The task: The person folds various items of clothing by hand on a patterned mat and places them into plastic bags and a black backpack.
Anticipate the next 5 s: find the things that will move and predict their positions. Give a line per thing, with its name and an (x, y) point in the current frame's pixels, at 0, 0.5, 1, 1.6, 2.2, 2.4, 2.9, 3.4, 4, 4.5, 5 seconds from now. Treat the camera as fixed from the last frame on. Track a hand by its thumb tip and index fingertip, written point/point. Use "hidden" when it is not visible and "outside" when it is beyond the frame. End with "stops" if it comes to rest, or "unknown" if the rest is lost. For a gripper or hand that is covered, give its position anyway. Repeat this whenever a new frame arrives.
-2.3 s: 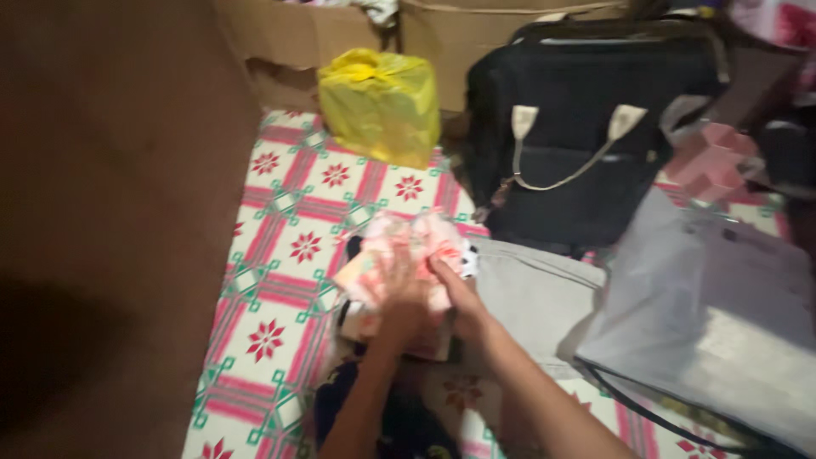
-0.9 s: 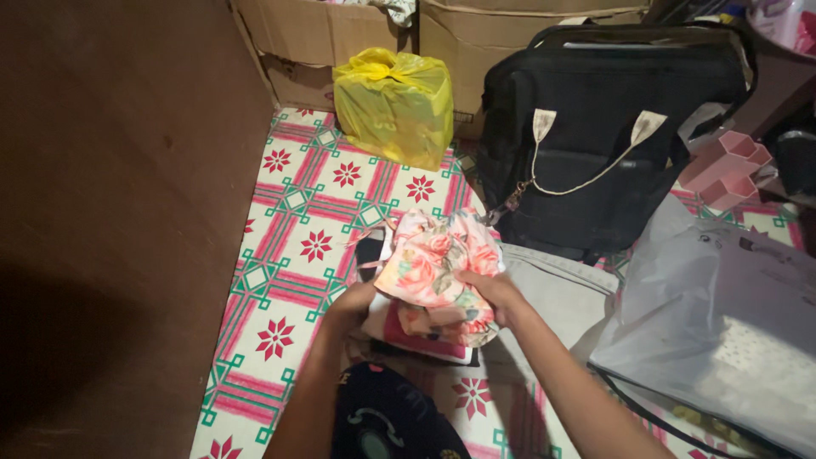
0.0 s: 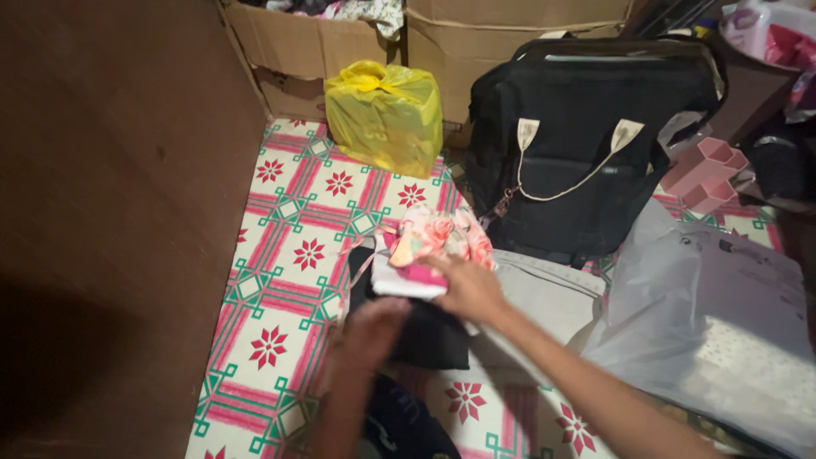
stack of folded floral, pink and white clothes: (431, 255) (544, 258) (565, 296) (565, 296) (565, 296) (565, 296) (565, 296) (565, 296) (542, 295) (497, 280) (507, 293)
folded black garment: (421, 329) (421, 329) (424, 304) (546, 341) outside outside outside outside outside outside outside
left hand: (394, 307)/(403, 301) (435, 297)/(432, 296) (386, 314)/(345, 312) (416, 327)/(436, 329) (691, 235)/(685, 246) (667, 263)/(668, 282) (688, 321)/(677, 299) (602, 378)/(600, 365) (563, 364)/(587, 356) (511, 365)/(519, 360) (590, 385)/(581, 369)
right hand: (436, 292)/(420, 257) (532, 328)/(506, 298) (452, 349)/(455, 333) (509, 326)/(491, 324) outside outside/(812, 327) outside/(762, 362) (772, 427)/(743, 397) (772, 415)/(732, 392) (771, 422)/(731, 413) (791, 431)/(749, 430)

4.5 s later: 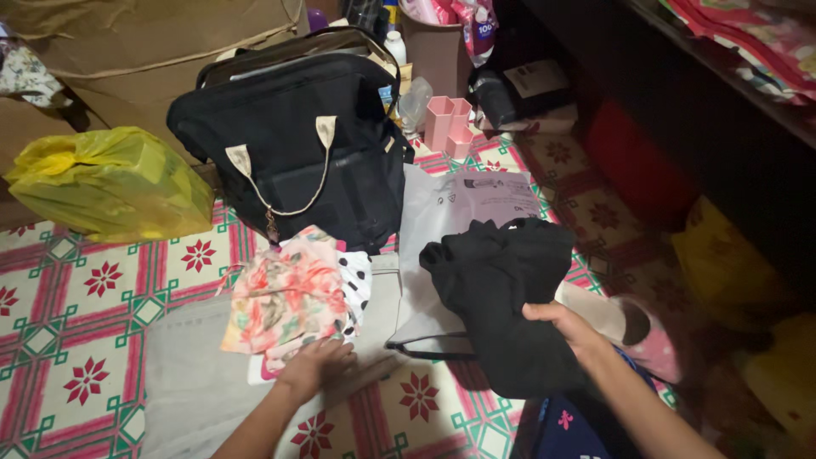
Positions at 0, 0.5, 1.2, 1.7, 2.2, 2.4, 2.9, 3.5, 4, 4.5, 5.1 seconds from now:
stack of folded floral, pink and white clothes: (296, 301) (313, 308) (313, 308) (313, 308) (313, 308) (313, 308) (313, 308) (313, 308) (318, 298) (335, 312) (369, 268)
folded black garment: (506, 300) (517, 304) (444, 343) (456, 344) (480, 261) hidden hidden hidden hidden hidden hidden
translucent plastic zip bag: (453, 229) (453, 229) (479, 249) (483, 248) (479, 252) (472, 249) (468, 248) (463, 266) stops
left hand: (352, 368)/(359, 358) (415, 349)/(405, 339) (421, 322)/(430, 295) (429, 338)/(447, 314) (441, 343)/(468, 317) (449, 364)/(474, 336) (485, 356)/(494, 337) (437, 408)/(441, 377) (288, 315)/(269, 317) (291, 330)/(320, 337) (325, 276)/(342, 264)
right hand: (528, 308)/(509, 314) (539, 309)/(523, 321) (479, 370)/(471, 330) (468, 331)/(474, 318) (457, 284)/(456, 280) (434, 302)/(430, 298) (460, 257)/(458, 258) (456, 336)/(451, 355) (318, 302)/(368, 268) (344, 289)/(340, 296) (380, 248)/(366, 249)

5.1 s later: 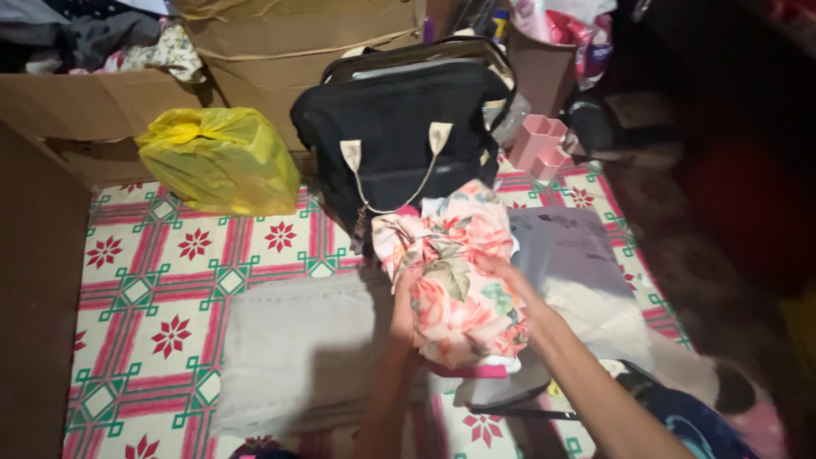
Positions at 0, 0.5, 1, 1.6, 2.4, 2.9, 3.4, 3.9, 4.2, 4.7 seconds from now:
stack of folded floral, pink and white clothes: (456, 280) (534, 290) (653, 342) (573, 406) (573, 378) (518, 337) (504, 303) (508, 311) stops
translucent plastic zip bag: (574, 287) (574, 287) (574, 287) (549, 271) (568, 287) (566, 313) (559, 305) (552, 311) (552, 301) (554, 315)
left hand: (410, 280)/(425, 271) (466, 275)/(488, 299) (511, 349)/(495, 337) (501, 362)/(500, 315) (503, 365)/(527, 349) (515, 434)/(540, 383) (519, 427)/(540, 398) (500, 426)/(535, 402) (508, 433)/(538, 410) (500, 427)/(507, 392)
right hand: (477, 263)/(458, 262) (575, 270)/(534, 280) (658, 340)/(614, 343) (603, 416)/(581, 412) (582, 368)/(575, 361) (534, 366)/(534, 368) (479, 337)/(471, 334) (531, 365)/(524, 353) (533, 303)/(517, 300) (604, 391)/(588, 391)

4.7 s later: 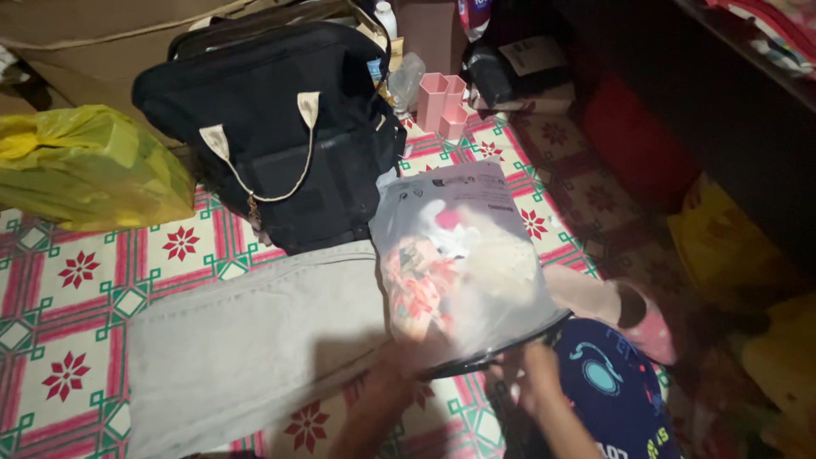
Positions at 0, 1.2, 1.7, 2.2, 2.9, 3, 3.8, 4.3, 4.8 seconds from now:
stack of folded floral, pink and white clothes: (427, 274) (248, 237) (170, 252) (143, 269) (177, 243) (193, 232) (224, 227) (230, 286) (231, 233)
folded black garment: hidden (367, 185) (267, 215) (294, 230) (270, 265) (296, 249) (298, 250) (307, 232) (287, 257)
translucent plastic zip bag: (465, 268) (324, 271) (228, 283) (259, 272) (257, 273) (257, 273) (257, 273) (284, 271) (286, 283)
left hand: (427, 386)/(429, 352) (101, 223)/(109, 227) (12, 301)/(28, 291) (206, 392)/(199, 315) (208, 322)/(243, 293) (218, 324)/(238, 305) (286, 270)/(281, 241) (269, 212)/(273, 206) (234, 319)/(229, 278)
right hand: (522, 328)/(511, 331) (434, 115)/(444, 114) (355, 122)/(360, 111) (347, 132)/(355, 127) (292, 280)/(260, 258) (323, 257)/(282, 244) (312, 269)/(304, 225) (334, 216)/(333, 197) (226, 183)/(222, 170)

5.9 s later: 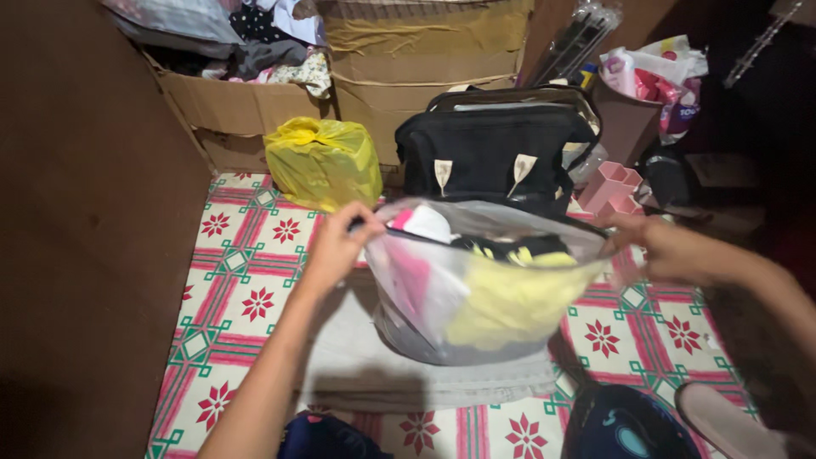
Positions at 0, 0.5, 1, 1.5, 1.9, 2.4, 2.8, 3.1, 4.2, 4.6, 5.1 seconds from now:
stack of folded floral, pink and white clothes: (414, 261) (413, 264) (410, 290) (434, 234) (409, 284) (418, 280) (419, 276) (415, 283) (409, 288) (402, 282) (407, 280)
folded black garment: (510, 246) (510, 247) (510, 248) (508, 247) (513, 241) (542, 244) (541, 241) (540, 246) hidden hidden hidden
translucent plastic zip bag: (478, 283) (472, 283) (479, 289) (481, 288) (475, 289) (472, 292) (473, 287) (472, 288) (469, 291) (449, 291) (471, 290)
left hand: (383, 231)/(376, 231) (362, 236)/(360, 222) (371, 238)/(368, 225) (355, 240)/(360, 235) (356, 227)/(351, 227) (349, 235)/(341, 231) (396, 251)/(390, 223) (392, 241)/(384, 240) (385, 237)/(382, 239) (367, 241)/(366, 238) (371, 238)/(369, 236)
right hand: (613, 280)/(595, 261) (590, 222)/(595, 214) (375, 240)/(370, 222) (361, 238)/(362, 229) (395, 224)/(391, 219) (409, 256)/(407, 228) (433, 253)/(442, 243) (442, 259)/(446, 243) (390, 242)/(396, 228) (511, 228)/(510, 217) (594, 221)/(589, 209)

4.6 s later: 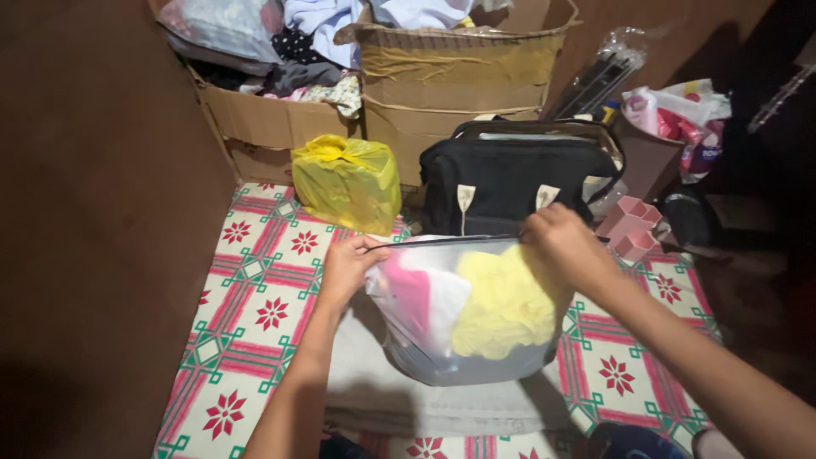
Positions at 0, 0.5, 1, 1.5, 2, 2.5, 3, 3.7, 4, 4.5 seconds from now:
stack of folded floral, pink and white clothes: (418, 296) (427, 295) (434, 295) (422, 301) (416, 280) (425, 284) (428, 286) (422, 287) (418, 287) (426, 279)
translucent plastic zip bag: (469, 306) (485, 306) (491, 306) (479, 308) (484, 311) (487, 312) (481, 310) (472, 309) (469, 310) (489, 312)
left hand: (388, 253)/(387, 250) (391, 250)/(389, 248) (414, 252)/(412, 232) (613, 258)/(608, 250) (539, 252)/(539, 246) (547, 257)/(548, 253) (539, 249)/(546, 245) (533, 247)/(541, 244) (526, 249)/(536, 245) (519, 249)/(517, 250)
right hand: (531, 248)/(531, 237) (614, 245)/(610, 233) (614, 238)/(616, 231) (621, 264)/(618, 243) (616, 270)/(611, 251) (614, 270)/(614, 264) (573, 311)/(590, 282) (548, 284)/(567, 267) (540, 290)/(547, 271) (543, 261)/(541, 242)

